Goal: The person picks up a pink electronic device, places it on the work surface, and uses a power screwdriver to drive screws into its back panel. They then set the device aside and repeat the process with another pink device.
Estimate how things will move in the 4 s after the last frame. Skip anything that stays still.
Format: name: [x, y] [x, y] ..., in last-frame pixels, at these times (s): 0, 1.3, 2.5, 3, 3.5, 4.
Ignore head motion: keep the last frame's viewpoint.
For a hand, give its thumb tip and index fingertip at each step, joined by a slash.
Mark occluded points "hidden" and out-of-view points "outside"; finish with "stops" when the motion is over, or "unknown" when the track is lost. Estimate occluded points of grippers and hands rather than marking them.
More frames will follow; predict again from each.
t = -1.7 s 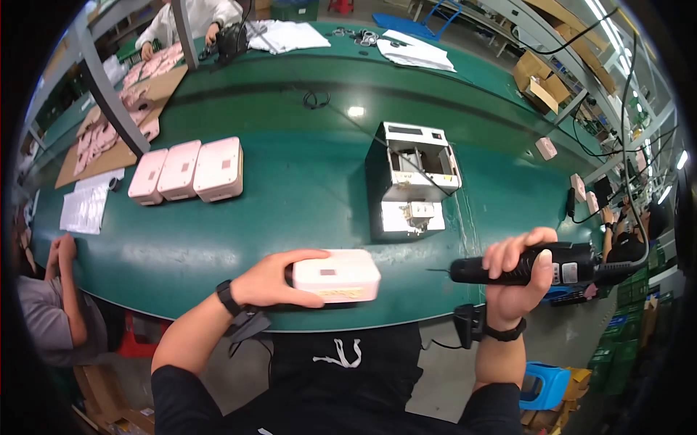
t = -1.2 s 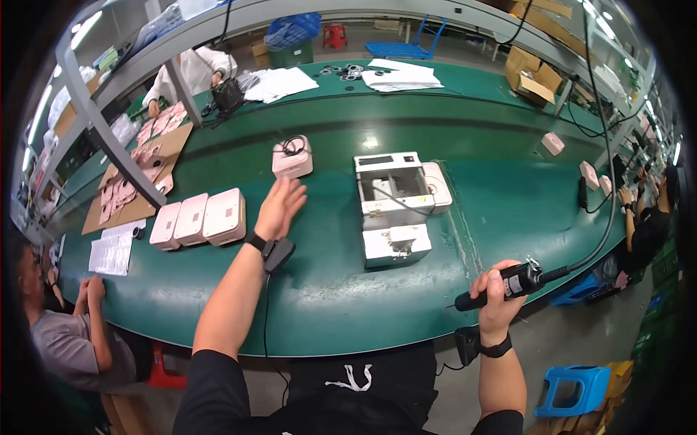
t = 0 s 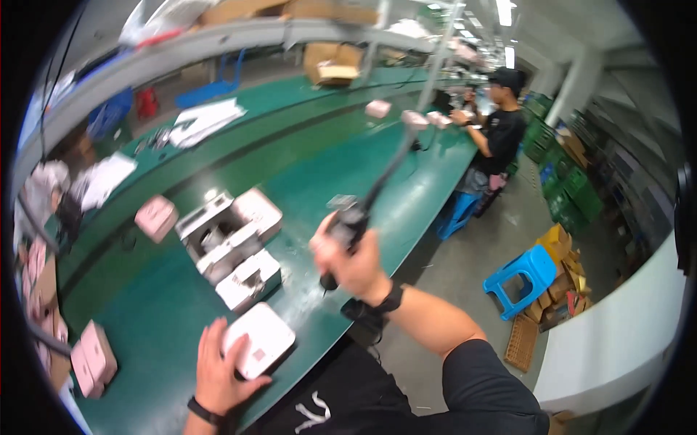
black power screwdriver: [344, 239] [272, 242] [254, 236] [259, 235] [258, 227] [235, 257]
pink electronic device: [259, 339] [231, 343] [247, 330] [247, 330] [255, 327] [254, 329]
left hand: [264, 379]/[248, 337] [260, 376]/[245, 335] [277, 359]/[264, 318] [278, 359]/[264, 318] [285, 354]/[273, 312] [286, 355]/[275, 312]
right hand: [320, 236]/[323, 238] [252, 242]/[256, 244] [233, 231]/[238, 235] [238, 227]/[242, 230] [236, 213]/[236, 215] [210, 265]/[219, 262]

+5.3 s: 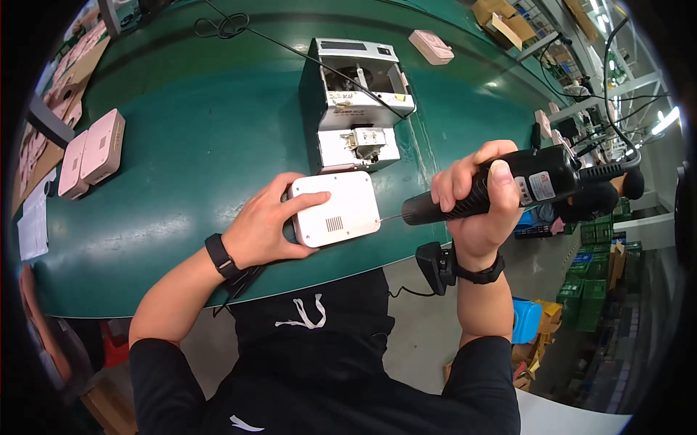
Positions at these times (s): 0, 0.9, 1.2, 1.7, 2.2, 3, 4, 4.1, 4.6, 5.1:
black power screwdriver: [495, 187] [489, 120] [476, 139] [456, 220] [489, 165] [418, 224] [360, 267] [364, 266] [337, 211] [505, 196]
pink electronic device: [334, 208] [338, 210] [334, 208] [336, 209] [334, 209] [334, 207] [337, 206] [336, 204] [394, 210] [294, 201]
left hand: [307, 246]/[328, 197] [309, 248]/[330, 199] [310, 244]/[330, 196] [312, 245]/[331, 198] [312, 246]/[330, 199] [317, 245]/[331, 197] [317, 243]/[330, 197] [314, 242]/[328, 195] [318, 238]/[320, 204] [205, 192]/[227, 181]
right hand: [499, 163]/[480, 154] [478, 88]/[464, 84] [478, 110]/[459, 106] [456, 212]/[437, 190] [495, 148]/[469, 133] [419, 230]/[395, 181] [338, 309]/[360, 233] [337, 306]/[360, 229] [294, 246]/[313, 200] [467, 183]/[480, 177]

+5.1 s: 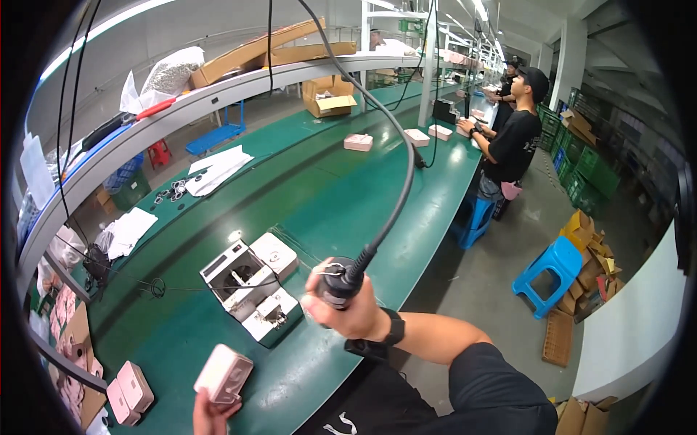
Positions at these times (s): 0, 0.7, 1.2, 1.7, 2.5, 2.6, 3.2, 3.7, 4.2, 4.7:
black power screwdriver: [341, 284] [336, 307] [329, 291] [324, 293] [334, 144] [344, 119] [325, 274] [322, 299] [338, 275] [364, 284]
pink electronic device: [223, 375] [205, 236] stops
left hand: [207, 390]/[221, 378] [180, 324]/[184, 322] [194, 335]/[193, 330] unknown
right hand: [304, 305]/[311, 292] [315, 314]/[326, 299] [307, 304]/[318, 290] [304, 308]/[316, 295] [323, 160]/[333, 146] [338, 128]/[343, 112] [313, 290]/[311, 272] [315, 311]/[308, 293] [321, 292]/[322, 278] [343, 291]/[345, 277]

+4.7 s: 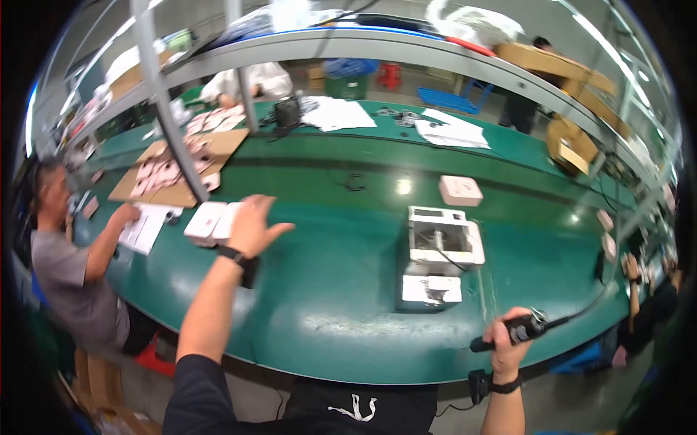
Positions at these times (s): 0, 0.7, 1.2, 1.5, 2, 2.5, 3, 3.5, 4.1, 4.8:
black power screwdriver: [512, 333] [498, 302] [515, 314] [523, 316] [496, 300] [456, 338] [483, 342] [497, 338] [504, 336] [504, 329]
pink electronic device: [229, 222] [272, 253] [341, 290] [341, 290] [350, 286] [347, 278] stops
pink electronic device: [204, 222] [244, 230] [316, 252] [304, 250] [297, 242] stops
left hand: [283, 228]/[270, 203] [270, 256]/[265, 225] [327, 302]/[331, 262] [302, 292]/[306, 259] [330, 322]/[336, 274] [318, 308]/[319, 258] stops
right hand: [493, 324]/[505, 315] [486, 290]/[493, 288] [512, 298]/[516, 299] [519, 301]/[520, 303] [475, 299]/[487, 292] [445, 331]/[463, 316] [460, 328]/[480, 316] [469, 329]/[486, 319] [475, 326]/[490, 315] [479, 323]/[494, 313]

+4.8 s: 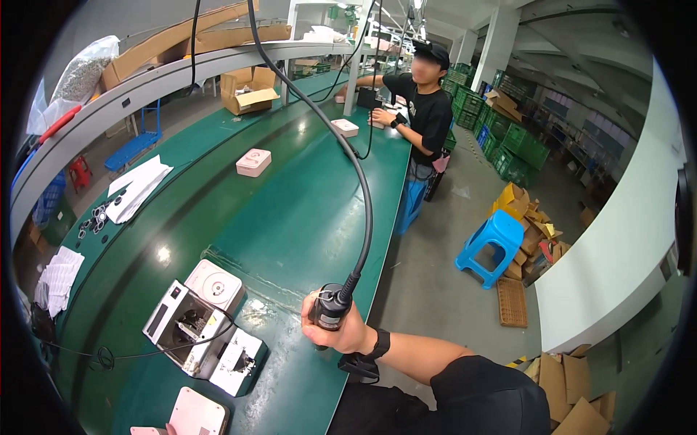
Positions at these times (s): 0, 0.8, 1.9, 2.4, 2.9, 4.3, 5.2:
black power screwdriver: [329, 312] [326, 316] [337, 313] [339, 321] [337, 333] [341, 332] [336, 333]
pink electronic device: [199, 414] [277, 431] [288, 399] [279, 397] hidden [280, 397] [281, 396]
left hand: outside/[169, 423] outside outside/[264, 404] [295, 433]/[254, 400] unknown
right hand: [304, 333]/[304, 313] [302, 339]/[301, 321] [310, 338]/[309, 316] [310, 341]/[310, 322] [306, 350]/[309, 330] stops

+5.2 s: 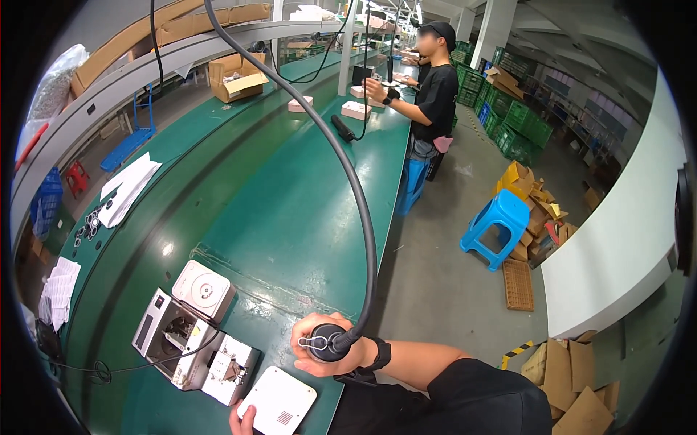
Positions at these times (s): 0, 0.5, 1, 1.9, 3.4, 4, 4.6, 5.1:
black power screwdriver: [327, 343] [325, 344] [330, 345] [285, 354] [313, 323] [312, 316] [331, 295] [311, 286]
pink electronic device: [278, 401] [278, 401] [278, 401] [278, 399] [284, 403] [287, 395] [302, 387] [302, 387]
left hand: outside/[251, 408] outside/[252, 408] outside/[252, 408] [297, 433]/[254, 403] outside/[261, 409] [312, 434]/[274, 403] outside outside
right hand: [296, 363]/[295, 342] [294, 365]/[293, 343] [296, 365]/[296, 343] [274, 369]/[266, 346] [288, 340]/[293, 318] [291, 341]/[292, 326] [309, 313]/[310, 296] [292, 267]/[292, 264]

